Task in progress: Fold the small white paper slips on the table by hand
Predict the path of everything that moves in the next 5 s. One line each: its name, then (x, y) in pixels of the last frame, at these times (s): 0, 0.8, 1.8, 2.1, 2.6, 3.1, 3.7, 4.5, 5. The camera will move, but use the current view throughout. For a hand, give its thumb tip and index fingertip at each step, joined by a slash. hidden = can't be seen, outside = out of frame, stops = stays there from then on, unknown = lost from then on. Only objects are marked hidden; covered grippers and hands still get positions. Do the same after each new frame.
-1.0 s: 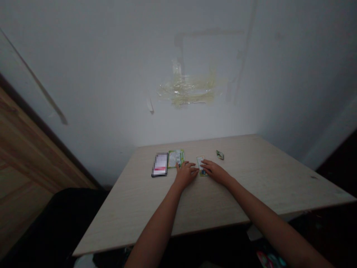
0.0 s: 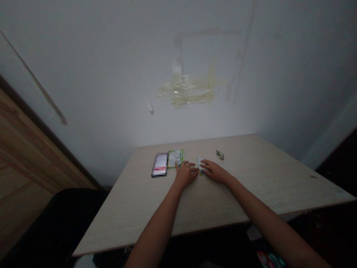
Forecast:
right hand: (204, 171)/(199, 166) (204, 172)/(199, 166) (207, 170)/(206, 169) (208, 173)/(206, 169) (209, 175)/(207, 169) (208, 172)/(209, 173) (207, 167)/(207, 167) (207, 168)/(203, 165) (207, 168)/(202, 165)

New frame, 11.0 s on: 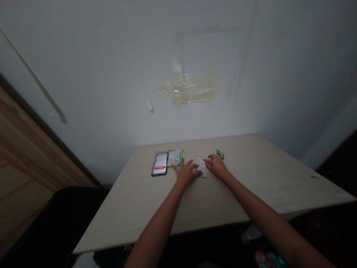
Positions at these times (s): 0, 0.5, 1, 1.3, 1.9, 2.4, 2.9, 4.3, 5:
right hand: (206, 163)/(204, 160) (207, 164)/(204, 157) (207, 164)/(205, 163) (207, 168)/(205, 168) (206, 163)/(204, 162) (206, 161)/(203, 158) (206, 162)/(204, 158) (206, 171)/(204, 163) (206, 172)/(204, 163)

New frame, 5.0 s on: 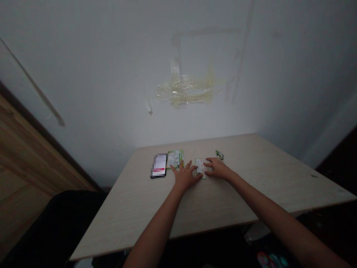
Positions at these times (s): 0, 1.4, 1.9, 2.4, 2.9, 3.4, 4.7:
right hand: (206, 173)/(204, 164) (206, 178)/(204, 164) (207, 177)/(204, 165) (207, 169)/(206, 169) (205, 162)/(204, 162) (204, 159)/(203, 159) (206, 173)/(203, 165)

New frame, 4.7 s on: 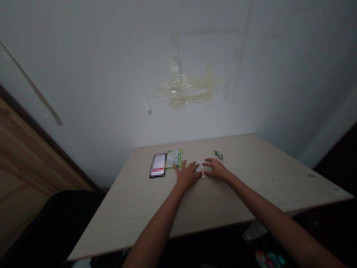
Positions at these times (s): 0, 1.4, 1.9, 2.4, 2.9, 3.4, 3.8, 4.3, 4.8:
right hand: (205, 173)/(202, 165) (206, 167)/(204, 166) (204, 161)/(202, 161) (203, 159)/(201, 159) (203, 162)/(202, 160) (204, 167)/(202, 163) (205, 172)/(203, 165) (206, 177)/(204, 167) (207, 172)/(205, 173)

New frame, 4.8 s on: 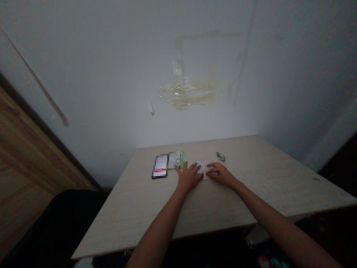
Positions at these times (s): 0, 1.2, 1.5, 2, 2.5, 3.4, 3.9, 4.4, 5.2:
left hand: (203, 174)/(202, 166) (203, 174)/(201, 166) (201, 173)/(199, 166) (198, 172)/(198, 166) (201, 174)/(199, 171) (202, 176)/(194, 161) (201, 177)/(197, 167) (200, 177)/(197, 168) (199, 176)/(195, 171)
right hand: (209, 174)/(207, 175) (205, 161)/(203, 159) (206, 170)/(202, 167) (204, 176)/(202, 172) (205, 173)/(203, 173) (210, 170)/(206, 159) (210, 174)/(205, 167) (208, 179)/(204, 168) (209, 170)/(208, 170)

